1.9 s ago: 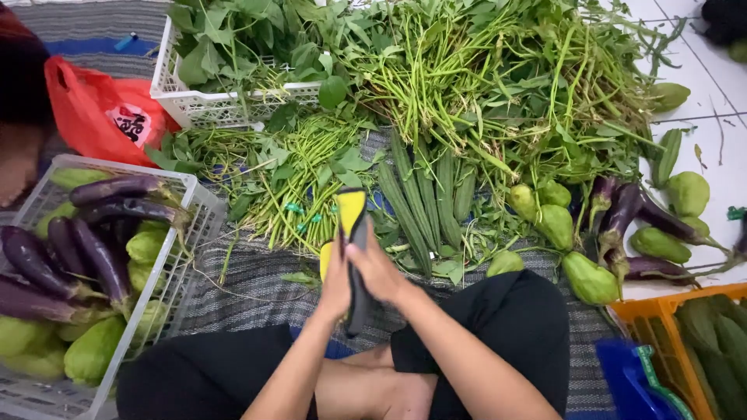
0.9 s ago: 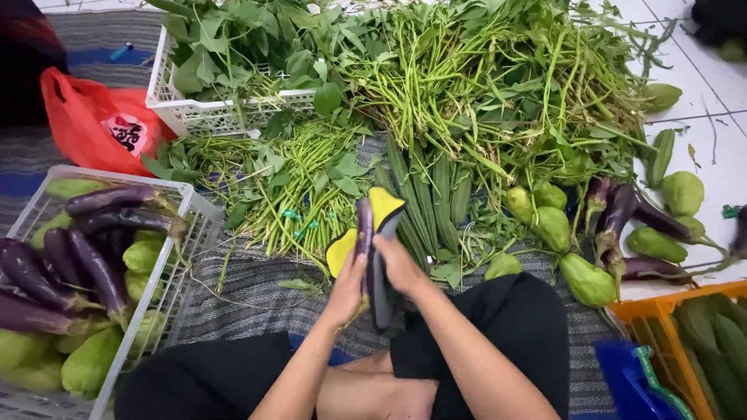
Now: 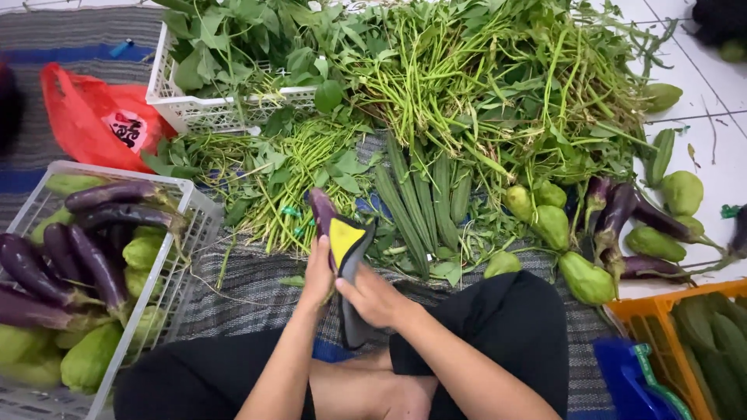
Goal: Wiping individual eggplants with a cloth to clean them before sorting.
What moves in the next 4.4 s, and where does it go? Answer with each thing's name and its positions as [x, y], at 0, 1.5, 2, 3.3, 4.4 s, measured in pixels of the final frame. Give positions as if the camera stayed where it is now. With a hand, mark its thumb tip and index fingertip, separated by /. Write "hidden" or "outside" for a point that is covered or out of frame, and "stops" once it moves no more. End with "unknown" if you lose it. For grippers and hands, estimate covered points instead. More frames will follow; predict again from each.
yellow and grey cloth: [349, 257] [373, 254] [381, 246] [382, 247] [391, 251]
mottled purple eggplant: [323, 222] [366, 252] [384, 274] [354, 271] [380, 271]
left hand: [331, 231]/[329, 225] [370, 262]/[377, 245] [370, 266]/[375, 301] [321, 255]/[351, 239] [366, 277]/[378, 253]
right hand: [337, 278]/[332, 258] [370, 235]/[376, 212] [419, 205]/[404, 206] [355, 241]/[362, 206] [395, 203]/[397, 215]

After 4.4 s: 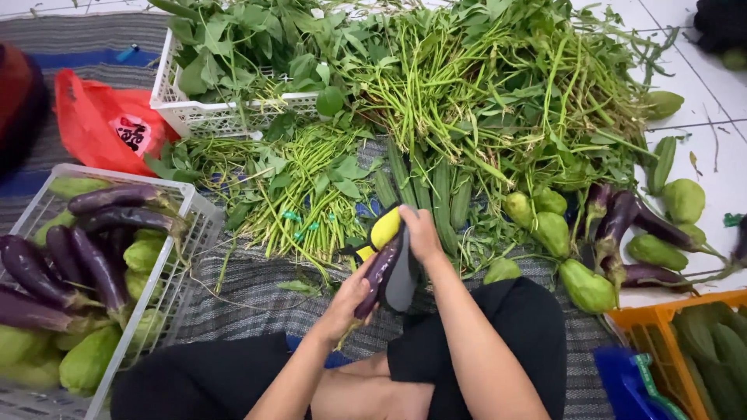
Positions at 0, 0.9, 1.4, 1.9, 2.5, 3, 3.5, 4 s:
yellow and grey cloth: [390, 254] [329, 249] [374, 249] [370, 242] [341, 259] [330, 273] [383, 248] [355, 281]
mottled purple eggplant: [379, 274] [333, 211] [367, 276] [369, 259] [343, 211] [298, 224] [382, 251] [343, 230]
left hand: [364, 279]/[377, 256] [291, 249]/[325, 237] [364, 270]/[370, 267] [342, 258]/[361, 285] [332, 244]/[343, 253] [290, 243]/[310, 250] [366, 260]/[382, 274] [331, 253]/[344, 257]
right hand: [394, 206]/[397, 218] [315, 288]/[319, 258] [371, 215]/[375, 234] [396, 208]/[379, 213] [328, 266]/[332, 234] [299, 308]/[312, 274] [391, 209]/[400, 224] [332, 312]/[330, 308]

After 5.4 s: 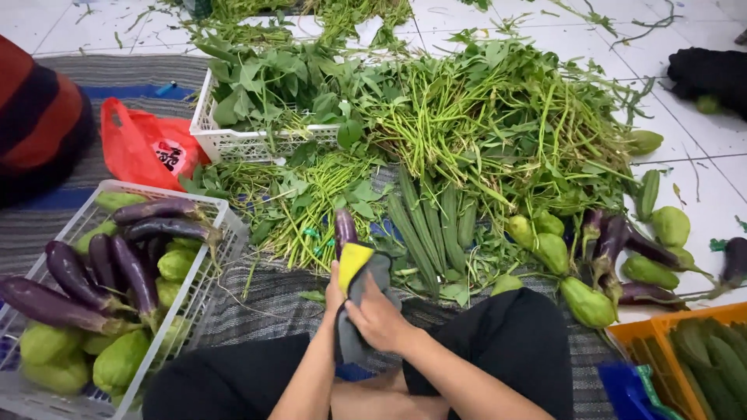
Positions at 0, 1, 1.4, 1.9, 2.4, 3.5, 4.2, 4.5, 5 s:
yellow and grey cloth: [360, 286] [369, 262] [385, 261] [373, 257] [383, 253] [362, 245] [398, 243] [394, 230] [378, 236]
mottled purple eggplant: [345, 234] [354, 237] [350, 233] [345, 229] hidden hidden [376, 268] [368, 244] [376, 232]
left hand: [345, 270]/[350, 263] [347, 261]/[364, 258] [388, 292]/[380, 269] [346, 259]/[360, 266] [373, 270]/[384, 267] [374, 269]/[374, 266] [367, 268]/[376, 266] [348, 254]/[370, 262] [339, 266]/[361, 269]
right hand: [349, 302]/[344, 274] [359, 252]/[355, 244] [371, 251]/[368, 233] [356, 269]/[361, 250] [369, 244]/[368, 237] [349, 269]/[342, 246] [414, 220]/[401, 228] [425, 224]/[404, 220] [369, 227]/[381, 213]

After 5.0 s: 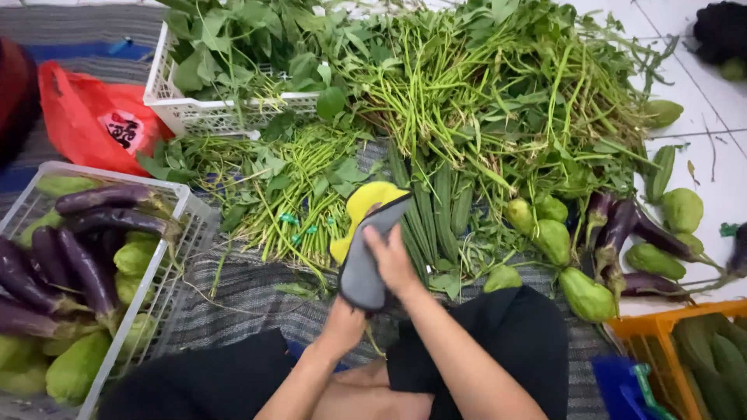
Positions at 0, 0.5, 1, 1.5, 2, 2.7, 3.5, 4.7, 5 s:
yellow and grey cloth: [369, 239] [355, 262] [380, 237] [373, 247] [342, 249] [306, 277] [315, 270] [383, 240] [317, 265]
mottled purple eggplant: [367, 234] [376, 220] [366, 290] [357, 288] [337, 214] [293, 214] hidden [345, 243] [330, 216]
left hand: [327, 270]/[352, 272] [353, 276]/[370, 275] [353, 275]/[382, 293] [365, 294]/[350, 264] [362, 285]/[357, 277] [317, 248]/[334, 259] [339, 271]/[351, 274] [324, 260]/[350, 258] [334, 268]/[353, 276]
right hand: [359, 231]/[372, 212] [346, 238]/[363, 239] [396, 219]/[390, 213] [374, 231]/[373, 230] [328, 269]/[339, 248] [321, 318]/[313, 293] [326, 301]/[322, 279] [360, 238]/[350, 245] [322, 288]/[311, 272]

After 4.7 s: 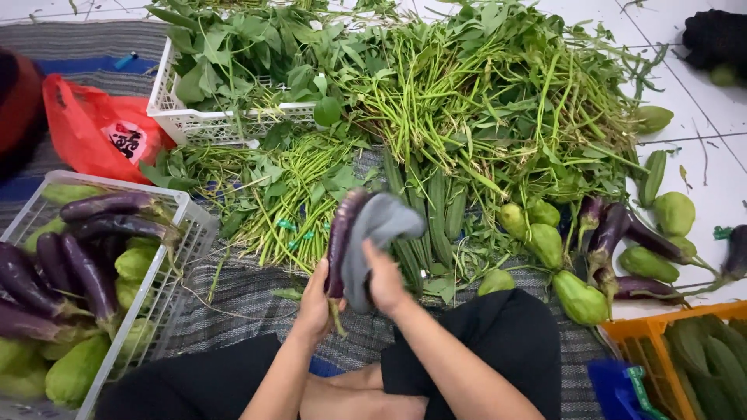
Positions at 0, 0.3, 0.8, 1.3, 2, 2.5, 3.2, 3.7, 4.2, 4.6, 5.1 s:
yellow and grey cloth: [379, 239] [314, 263] [300, 279] [372, 277] [391, 275] [405, 277] [396, 280] [392, 280] [394, 281] [395, 279] [394, 274]
mottled purple eggplant: [342, 243] [327, 216] [276, 224] [305, 237] [416, 219] [568, 191] [625, 215] [613, 234] stops
left hand: [321, 259]/[347, 258] [332, 267]/[351, 275] [285, 270]/[284, 256] [323, 256]/[313, 245] [391, 318]/[392, 285] [385, 318]/[392, 288] [360, 284]/[354, 261] [352, 275]/[343, 260] [355, 268]/[350, 271] [351, 274]/[345, 280] [338, 272]/[333, 273]
right hand: [356, 237]/[347, 245] [318, 286]/[308, 270] [301, 303]/[307, 307] [372, 249]/[394, 237] [409, 227]/[419, 222] [549, 212]/[596, 191] [589, 248]/[615, 220] [432, 251]/[444, 221] [407, 258]/[416, 257] [424, 258]/[426, 257] [420, 244]/[410, 246]

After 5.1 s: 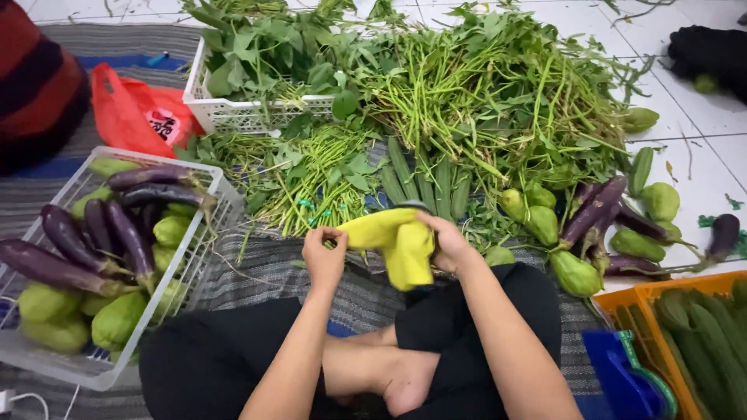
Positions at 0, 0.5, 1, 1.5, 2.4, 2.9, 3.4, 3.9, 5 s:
yellow and grey cloth: [394, 241] [399, 237] [412, 240] [417, 235] [396, 236] [377, 221] [360, 225] [391, 195] [344, 222]
glossy purple eggplant with long stem: [131, 241] [131, 241] [125, 224] [87, 206] [320, 209] [362, 192] [356, 191] [373, 243] [371, 249]
left hand: [344, 237]/[340, 238] [293, 220]/[285, 217] [162, 245]/[125, 249] [129, 235]/[90, 230] [309, 215]/[337, 223] [344, 226]/[372, 214] [322, 224]/[354, 220] [344, 232]/[380, 227] [312, 231]/[341, 224]
right hand: [418, 216]/[410, 219] [414, 221]/[421, 228] [429, 205]/[431, 213] [446, 203]/[436, 201] [427, 213]/[411, 218] [362, 245]/[355, 235] [360, 279]/[346, 252] [374, 226]/[375, 218] [349, 275]/[341, 250]

